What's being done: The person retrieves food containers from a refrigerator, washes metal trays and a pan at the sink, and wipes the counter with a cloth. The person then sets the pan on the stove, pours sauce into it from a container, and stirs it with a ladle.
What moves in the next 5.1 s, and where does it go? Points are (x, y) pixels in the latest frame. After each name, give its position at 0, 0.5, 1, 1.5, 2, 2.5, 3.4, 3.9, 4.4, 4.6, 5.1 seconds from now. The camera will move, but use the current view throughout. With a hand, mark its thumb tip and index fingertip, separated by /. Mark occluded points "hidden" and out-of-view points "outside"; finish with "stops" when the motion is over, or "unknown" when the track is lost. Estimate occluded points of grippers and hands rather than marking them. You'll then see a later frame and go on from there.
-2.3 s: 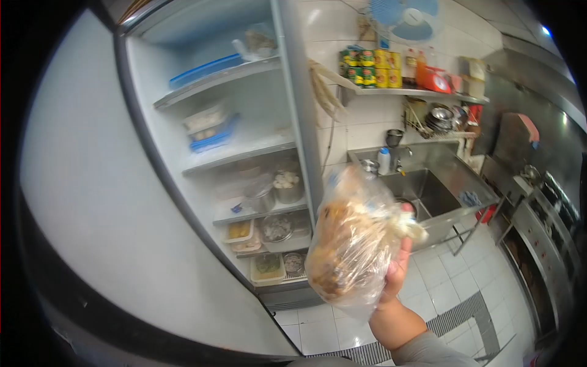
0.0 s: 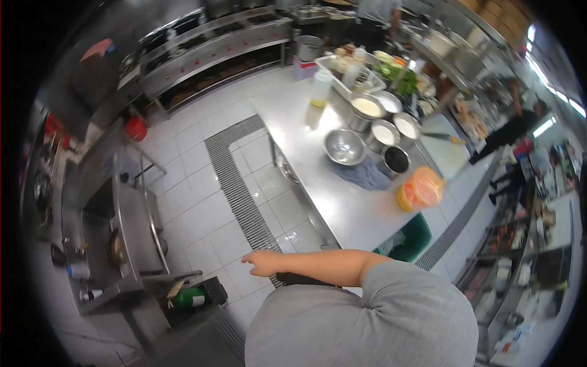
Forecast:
orange plastic-covered tub: (420, 189) (420, 189) (420, 189) (389, 201) (299, 151) (290, 97) (295, 93) stops

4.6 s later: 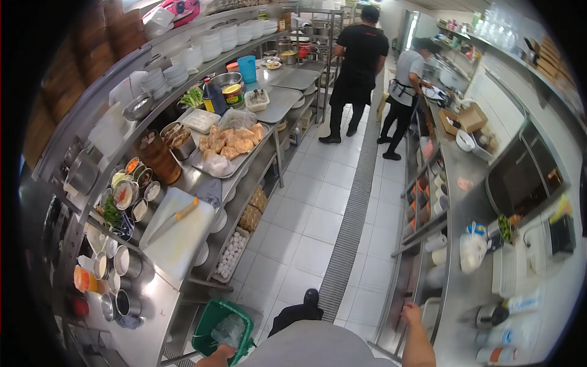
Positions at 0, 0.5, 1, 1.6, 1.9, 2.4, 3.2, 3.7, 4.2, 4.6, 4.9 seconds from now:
white container of shrimp: (257, 99) (257, 99) (257, 99) (257, 99) (257, 99) (256, 100) (286, 112) (344, 150) (368, 186) (373, 218) (367, 255)
large metal tray: (297, 79) (297, 79) (297, 79) (297, 79) (297, 79) (296, 79) (283, 94) (272, 105) (282, 98) (280, 86) (254, 121)
large metal tray: (277, 104) (277, 104) (277, 104) (277, 104) (277, 104) (277, 104) (277, 104) (269, 113) (279, 108) (277, 97) (256, 133)
left hand: (241, 350)/(234, 347) (302, 219)/(295, 215) (295, 261)/(291, 265) (277, 120)/(274, 124) (257, 109)/(256, 116) (259, 106)/(257, 111) (303, 122)/(299, 127) (364, 153)/(361, 160) (388, 187)/(383, 193) (392, 217)/(388, 224) (387, 248)/(382, 254)
right hand: (402, 306)/(404, 302) (393, 296)/(392, 299) (394, 179)/(394, 180) (340, 109)/(339, 111) (317, 88)/(316, 91) (311, 88)/(309, 89) (301, 102)/(299, 105) (284, 117)/(283, 122) (295, 107)/(294, 109) (298, 95)/(296, 96) (282, 122)/(277, 122)

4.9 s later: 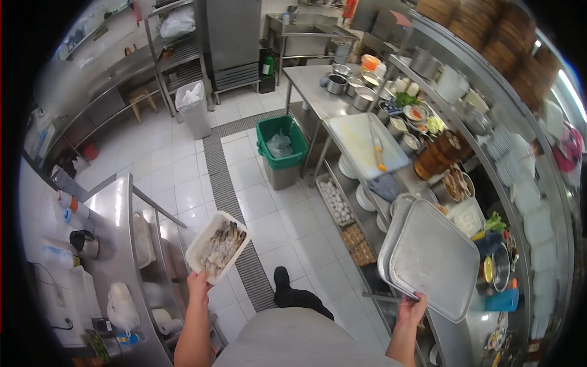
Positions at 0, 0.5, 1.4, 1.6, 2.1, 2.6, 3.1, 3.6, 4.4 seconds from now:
steel refrigerator door: (234, 33) (234, 33) (234, 33) (234, 33) (234, 33) (234, 33) (234, 33) (234, 33) (206, 25)
white container of shrimp: (218, 247) (163, 237) (154, 127) (155, 123) (190, 68) (227, 49) (264, 34) (291, 45) (257, 44)
large metal tray: (435, 260) (359, 129) (268, 77) (271, 77) (293, 82) (310, 88) (309, 63) stops
large metal tray: (419, 251) (345, 132) (262, 86) (266, 86) (288, 89) (304, 97) (302, 81) stops
left hand: (206, 269)/(207, 264) (162, 260)/(161, 256) (147, 141)/(147, 142) (147, 136)/(148, 137) (178, 79)/(179, 79) (214, 55)/(216, 56) (252, 36)/(254, 37) outside (246, 1)/(242, 0)
right hand: (417, 290)/(420, 285) (345, 164)/(349, 159) (260, 90)/(262, 91) (264, 90)/(266, 90) (291, 87)/(291, 92) (311, 91)/(313, 96) (290, 37)/(290, 42) (299, 42)/(299, 46) (266, 42)/(262, 46)

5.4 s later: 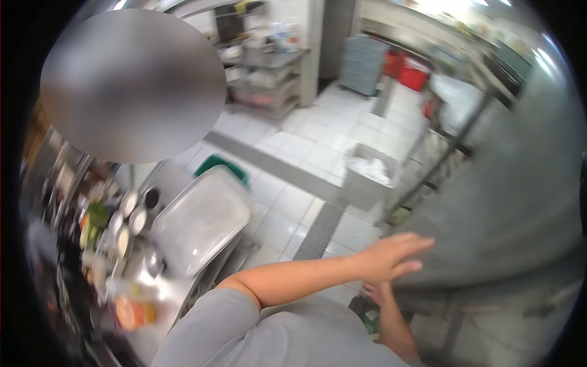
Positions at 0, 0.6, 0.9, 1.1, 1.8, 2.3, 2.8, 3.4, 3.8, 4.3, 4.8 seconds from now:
steel refrigerator door: (514, 211) (455, 230) stops
large metal tray: (202, 220) (205, 223) (206, 223) (211, 226) (276, 287) outside outside outside outside outside outside
large metal tray: (206, 226) (206, 226) (210, 223) (213, 226) (277, 289) outside outside outside outside outside outside
left hand: (413, 260)/(426, 235) (179, 265)/(170, 265) (178, 262)/(177, 261) (179, 262)/(179, 262) (202, 272)/(206, 265) outside outside outside outside outside outside
right hand: (383, 268)/(372, 272) (333, 252)/(336, 251) (250, 199)/(264, 189) (247, 200)/(259, 194) (324, 334)/(329, 327) outside outside outside outside outside outside

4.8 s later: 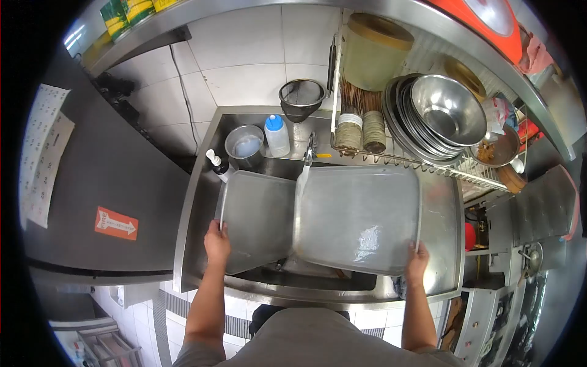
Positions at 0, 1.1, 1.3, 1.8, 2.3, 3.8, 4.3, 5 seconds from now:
large metal tray: (261, 220) (275, 217) (257, 225) (179, 297) (144, 348) (96, 353) hidden hidden
large metal tray: (358, 218) (288, 215) (264, 228) (192, 302) (154, 353) (97, 355) hidden hidden
left hand: (224, 221)/(220, 222) (231, 238)/(232, 240) (214, 259)/(211, 260) (173, 350)/(171, 350) outside outside unknown
right hand: (410, 240)/(408, 240) (349, 199)/(351, 193) (326, 168)/(331, 151) (289, 194)/(289, 182) (186, 302)/(189, 290) (65, 309)/(61, 298) unknown

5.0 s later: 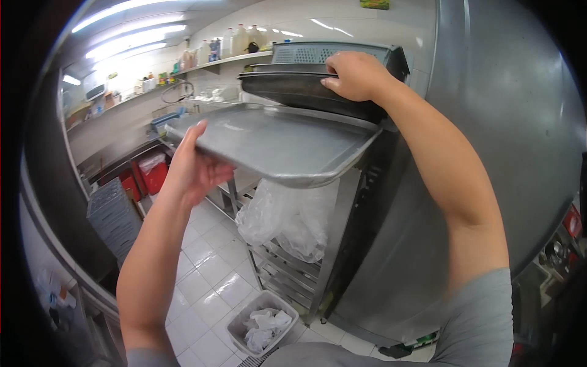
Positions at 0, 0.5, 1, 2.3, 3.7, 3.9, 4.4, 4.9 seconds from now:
large metal tray: (273, 147) (314, 143) hidden hidden hidden hidden hidden hidden
large metal tray: (273, 140) (315, 139) hidden hidden hidden hidden hidden hidden
stack of black trays with green basket: (319, 79) (367, 103) hidden hidden hidden hidden hidden hidden
metal ladle with wooden handle: (485, 321) (485, 321) (485, 321) (485, 321) (483, 320) (487, 319) (501, 310) (503, 309)
left hand: (202, 117)/(222, 135) (263, 126)/(268, 143) (332, 331)/(333, 328) (488, 318)/(493, 301) (482, 307)/(479, 310) (482, 307)/(477, 309) (496, 288)/(497, 286) (483, 259)/(483, 254)
right hand: (330, 80)/(339, 73) (348, 122)/(357, 110) outside outside (490, 327)/(484, 329) (503, 322)/(498, 323) (511, 324)/(509, 322) (516, 325)/(517, 318)

